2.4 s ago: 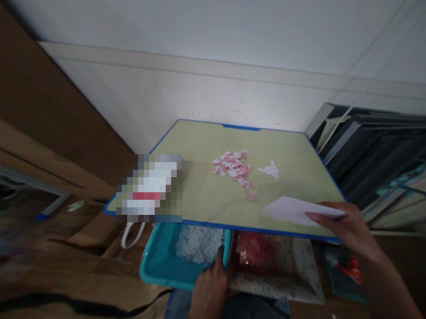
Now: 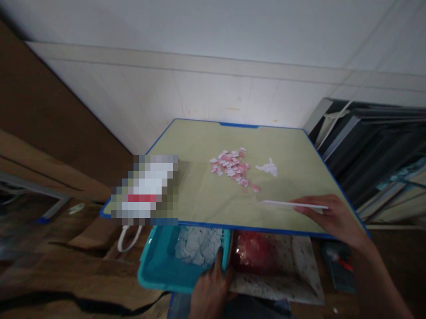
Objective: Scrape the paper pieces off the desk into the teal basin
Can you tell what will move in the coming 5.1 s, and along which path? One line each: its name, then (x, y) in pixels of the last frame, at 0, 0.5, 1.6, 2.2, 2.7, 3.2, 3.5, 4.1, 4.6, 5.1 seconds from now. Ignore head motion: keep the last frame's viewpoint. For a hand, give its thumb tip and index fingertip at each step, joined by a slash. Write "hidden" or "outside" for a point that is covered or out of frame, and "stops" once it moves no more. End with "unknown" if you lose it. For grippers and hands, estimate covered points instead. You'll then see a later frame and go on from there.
white plastic scraper: (293, 205) (286, 194) (282, 181) (277, 181) (279, 186) (272, 192) (267, 199) (291, 192) (270, 209) (298, 205)
right hand: (298, 208)/(289, 206) (295, 199)/(288, 198) (290, 185)/(286, 186) (283, 185)/(277, 184) (285, 190)/(278, 189) (277, 194)/(268, 192) (274, 201)/(264, 199) (298, 192)/(294, 191) (279, 210)/(277, 212) (304, 209)/(297, 206)

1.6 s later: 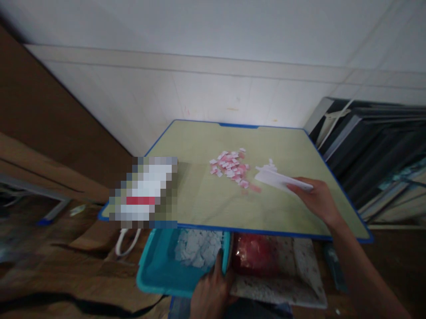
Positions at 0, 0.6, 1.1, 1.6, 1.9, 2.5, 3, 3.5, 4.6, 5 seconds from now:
white plastic scraper: (282, 182) (277, 182) (280, 187) (272, 193) (267, 201) (292, 193) (271, 211) (299, 207) (278, 175) (278, 187)
pile of white paper pieces: (268, 167) (268, 167) (268, 167) (268, 167) (268, 167) (268, 167) (268, 167) (268, 167) (266, 193) (265, 208)
right hand: (291, 187)/(287, 187) (284, 187)/(277, 185) (286, 191)/(279, 190) (278, 196)/(269, 194) (274, 203)/(264, 200) (299, 193)/(295, 192) (280, 212)/(278, 214) (305, 211)/(298, 208) (285, 175)/(282, 174) (286, 188)/(284, 188)

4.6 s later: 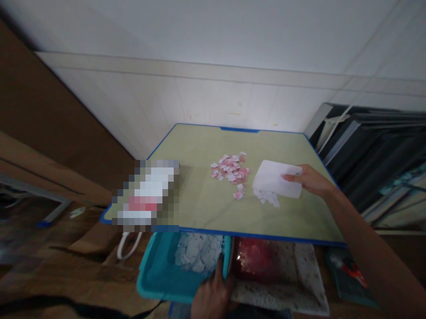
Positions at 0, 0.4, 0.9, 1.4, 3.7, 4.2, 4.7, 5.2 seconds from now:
white plastic scraper: (278, 179) (278, 191) (249, 195) (290, 202) (189, 262) (236, 204) (211, 208) (211, 207)
pile of white paper pieces: (267, 197) (266, 212) (257, 219) (193, 222) (193, 222) (193, 222) (195, 228) (191, 230)
left hand: (226, 307)/(232, 278) (228, 305)/(233, 278) (229, 303)/(234, 271) (231, 306)/(232, 277) (232, 290)/(233, 282) (237, 298)/(238, 268) (237, 298)/(237, 270) (234, 292)/(237, 269)
right hand: (286, 179)/(282, 178) (286, 192)/(284, 192) (257, 196)/(256, 195) (300, 207)/(295, 204) (206, 274)/(192, 262) (241, 212)/(234, 207) (217, 208)/(223, 212) (216, 208)/(220, 213)

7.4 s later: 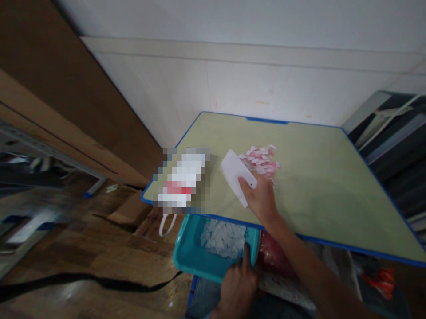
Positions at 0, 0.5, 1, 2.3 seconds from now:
white plastic scraper: (238, 176) (282, 174) (248, 131) (310, 166)
pile of pink and white paper pieces: (261, 162) (261, 162) (261, 162) (282, 169)
right hand: (243, 178)/(241, 180) (289, 181)/(286, 182) (255, 134)/(253, 135) (321, 168)/(319, 170)

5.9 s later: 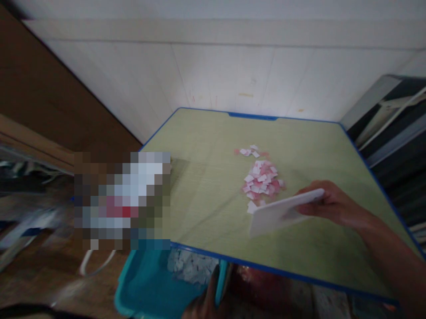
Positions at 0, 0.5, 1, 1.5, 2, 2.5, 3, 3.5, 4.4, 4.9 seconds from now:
white plastic scraper: (285, 211) (283, 199) (292, 221) (286, 215) (292, 214) (286, 226) (281, 228) (286, 233) (293, 231) (346, 181)
right hand: (296, 210)/(294, 212) (297, 203)/(294, 204) (306, 218)/(309, 223) (300, 215)/(299, 218) (306, 215)/(308, 219) (303, 227)/(301, 231) (298, 228)/(301, 232) (303, 231)/(304, 235) (310, 232)/(307, 235) (358, 189)/(363, 179)

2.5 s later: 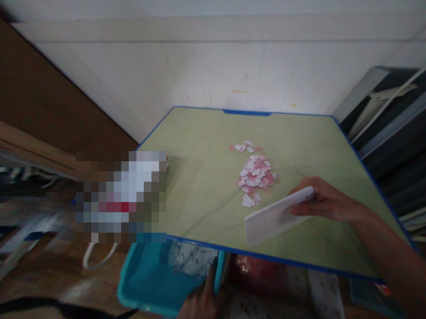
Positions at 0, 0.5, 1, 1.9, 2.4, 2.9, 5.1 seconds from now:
white plastic scraper: (278, 216) (274, 218) (278, 223) (284, 221) (334, 171) hidden (302, 218)
right hand: (294, 216)/(293, 220) (289, 217)/(292, 221) (294, 220)/(296, 224) (300, 221)/(298, 224) (345, 178)/(350, 168) unknown

